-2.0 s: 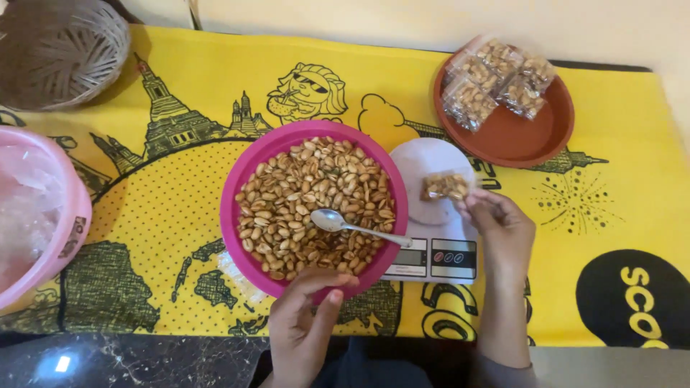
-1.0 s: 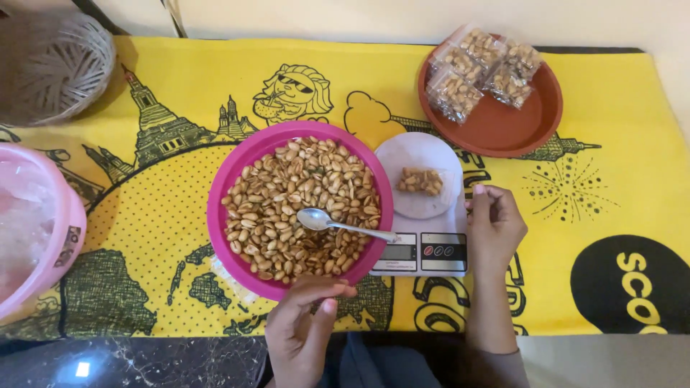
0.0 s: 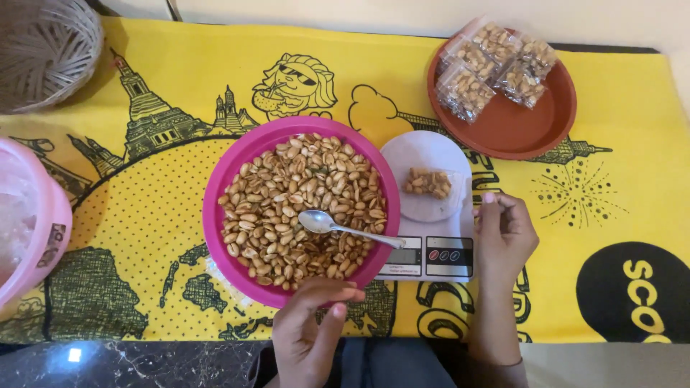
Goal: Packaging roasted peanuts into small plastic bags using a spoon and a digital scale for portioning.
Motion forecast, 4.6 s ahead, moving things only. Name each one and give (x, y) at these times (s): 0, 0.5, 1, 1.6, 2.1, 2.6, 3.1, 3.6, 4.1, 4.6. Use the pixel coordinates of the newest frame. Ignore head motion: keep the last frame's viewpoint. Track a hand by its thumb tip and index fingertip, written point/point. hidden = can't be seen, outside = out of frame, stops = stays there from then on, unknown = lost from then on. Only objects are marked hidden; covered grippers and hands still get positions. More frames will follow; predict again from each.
small clear zip bag of peanuts: (431, 183) (431, 183) (431, 183) (436, 189) (382, 281) (292, 262) (292, 255) (299, 259) stops
metal spoon: (348, 230) (348, 230) (348, 230) (348, 230) (348, 230) (346, 232) (358, 256) (400, 250) (402, 251) (404, 255)
left hand: (341, 301)/(353, 292) (345, 299)/(355, 290) (332, 308)/(344, 296) (300, 302)/(311, 287) (355, 322)/(343, 254) (299, 279)/(284, 240) (299, 272)/(282, 237) (309, 271)/(297, 241) stops
right hand: (490, 195)/(484, 200) (483, 198)/(478, 201) (438, 209)/(465, 172) (440, 207)/(466, 179) (406, 296)/(404, 238) (367, 259)/(378, 228) (369, 265)/(363, 245) (454, 263)/(445, 255) stops

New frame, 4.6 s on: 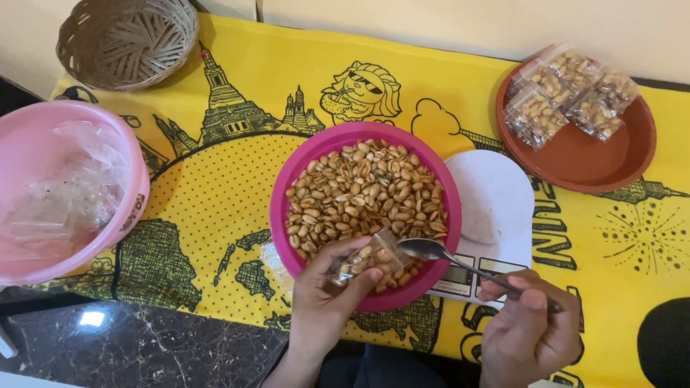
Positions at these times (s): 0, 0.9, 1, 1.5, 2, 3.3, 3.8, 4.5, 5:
small clear zip bag of peanuts: (372, 260) (377, 264) (378, 264) (373, 256) (379, 260) (502, 200) (511, 201) (502, 202) (508, 200)
metal spoon: (472, 269) (452, 263) (447, 266) (463, 245) (521, 255) (683, 310) (665, 298) (666, 301) (633, 272)
magenta bowl of roasted peanuts: (365, 217) (365, 217) (365, 217) (365, 217) (365, 217) (334, 175) stops
left hand: (377, 274)/(368, 242) (380, 278)/(372, 245) (380, 275)/(374, 244) (376, 272)/(367, 239) (395, 294)/(371, 233) (501, 213)/(498, 183) (500, 251)/(506, 203) (495, 378)/(507, 354) (488, 228)/(500, 203)
right hand: (532, 288)/(517, 281) (511, 260)/(490, 264) (500, 263)/(477, 267) (519, 250)/(496, 252) (589, 286)/(571, 279) outside outside outside outside/(667, 287)

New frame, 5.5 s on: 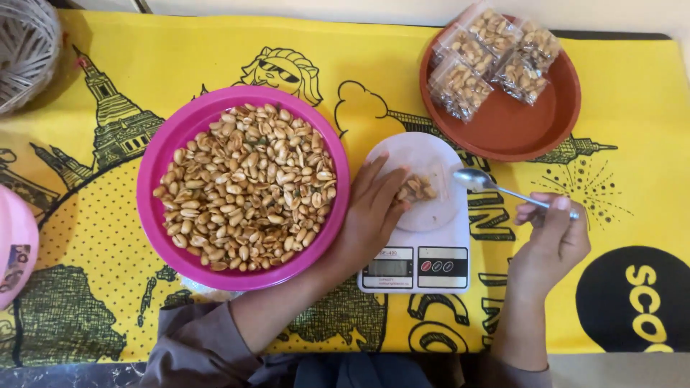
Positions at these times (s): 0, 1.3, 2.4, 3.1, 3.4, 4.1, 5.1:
metal spoon: (511, 194) (477, 202) (503, 201) (482, 195) (501, 217) (472, 209) (489, 212)
left hand: (407, 202)/(405, 174) (410, 205)/(411, 184) (407, 206)/(406, 184) (405, 210)/(406, 190) stops
right hand: (566, 200)/(538, 198) (532, 199)/(505, 199) (569, 206)/(548, 211) (528, 219)/(511, 212) (549, 230)/(527, 225) (514, 225)/(495, 220) (537, 227)/(517, 223)

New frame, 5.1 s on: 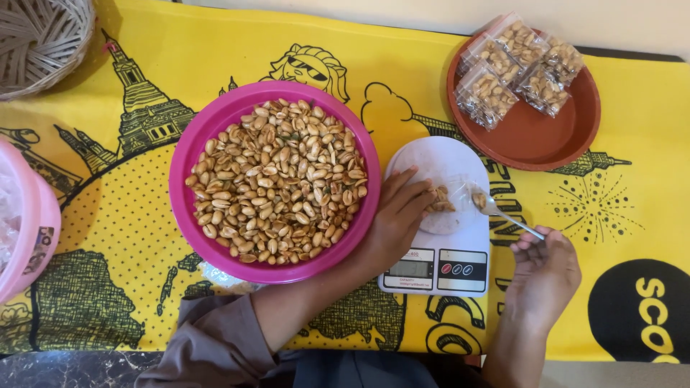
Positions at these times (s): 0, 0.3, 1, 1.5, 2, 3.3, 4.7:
metal spoon: (511, 220) (536, 222) (345, 228) (544, 231) (519, 225) (502, 214) (337, 241)
right hand: (559, 236)/(539, 232) (586, 245)/(574, 243) (363, 264)/(354, 241) (599, 250)/(574, 243) (569, 240)/(549, 235) (552, 226)/(530, 222) (361, 276)/(346, 260)

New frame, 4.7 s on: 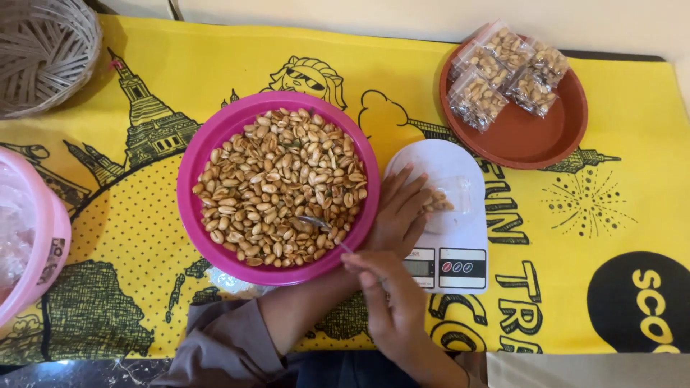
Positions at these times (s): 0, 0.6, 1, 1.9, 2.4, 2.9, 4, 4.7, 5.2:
small clear zip bag of peanuts: (443, 199) (443, 198) (446, 199) (439, 209) (441, 220) (446, 223) (442, 226) (441, 231) (439, 233)
metal spoon: (339, 242) (316, 244) stops
left hand: (427, 214)/(432, 193) (429, 214)/(429, 192) (427, 213)/(429, 193) (446, 239)/(431, 194) (440, 229)/(437, 216) (434, 232)/(437, 223) (432, 230)/(435, 226) (433, 231)/(436, 223) (436, 232)/(441, 225)
right hand: (364, 273)/(349, 259) (329, 299)/(327, 258) (464, 225)/(481, 193) (441, 225)/(450, 188) (437, 227)/(442, 206) (445, 231)/(442, 218) (451, 234)/(451, 215) (449, 236)/(448, 232) (444, 237)/(442, 232)

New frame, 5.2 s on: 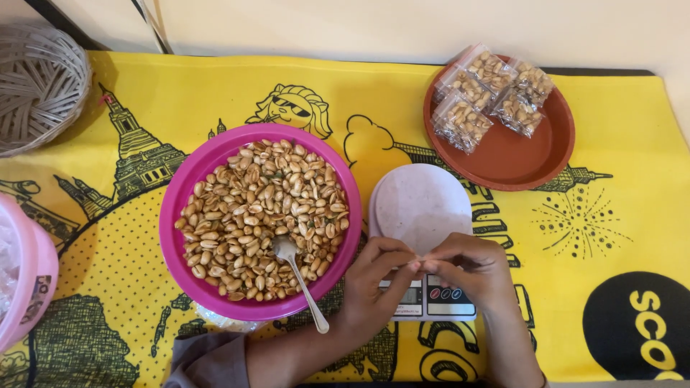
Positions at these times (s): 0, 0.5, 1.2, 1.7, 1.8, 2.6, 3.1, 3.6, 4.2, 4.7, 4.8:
small clear zip bag of peanuts: (420, 263) (419, 262) (420, 261) (418, 265) (421, 267) (430, 251) (428, 255) (424, 251) (428, 256) stops
left hand: (416, 264)/(422, 256) (415, 263)/(418, 255) (413, 265)/(419, 255) (414, 268)/(418, 258) (419, 271)/(419, 260) (428, 278)/(412, 240) (426, 276)/(414, 243) (427, 277)/(415, 249) (430, 277)/(419, 252) (425, 271)/(419, 260) (422, 269)/(417, 255)
right hand: (427, 266)/(425, 261) (421, 267)/(421, 260) (418, 268)/(423, 260) (424, 267)/(421, 264) (424, 269)/(426, 267) (432, 274)/(443, 258) (435, 267)/(437, 242) (436, 275)/(438, 241) (427, 269)/(422, 254) (432, 263)/(441, 248) (430, 263)/(432, 247)

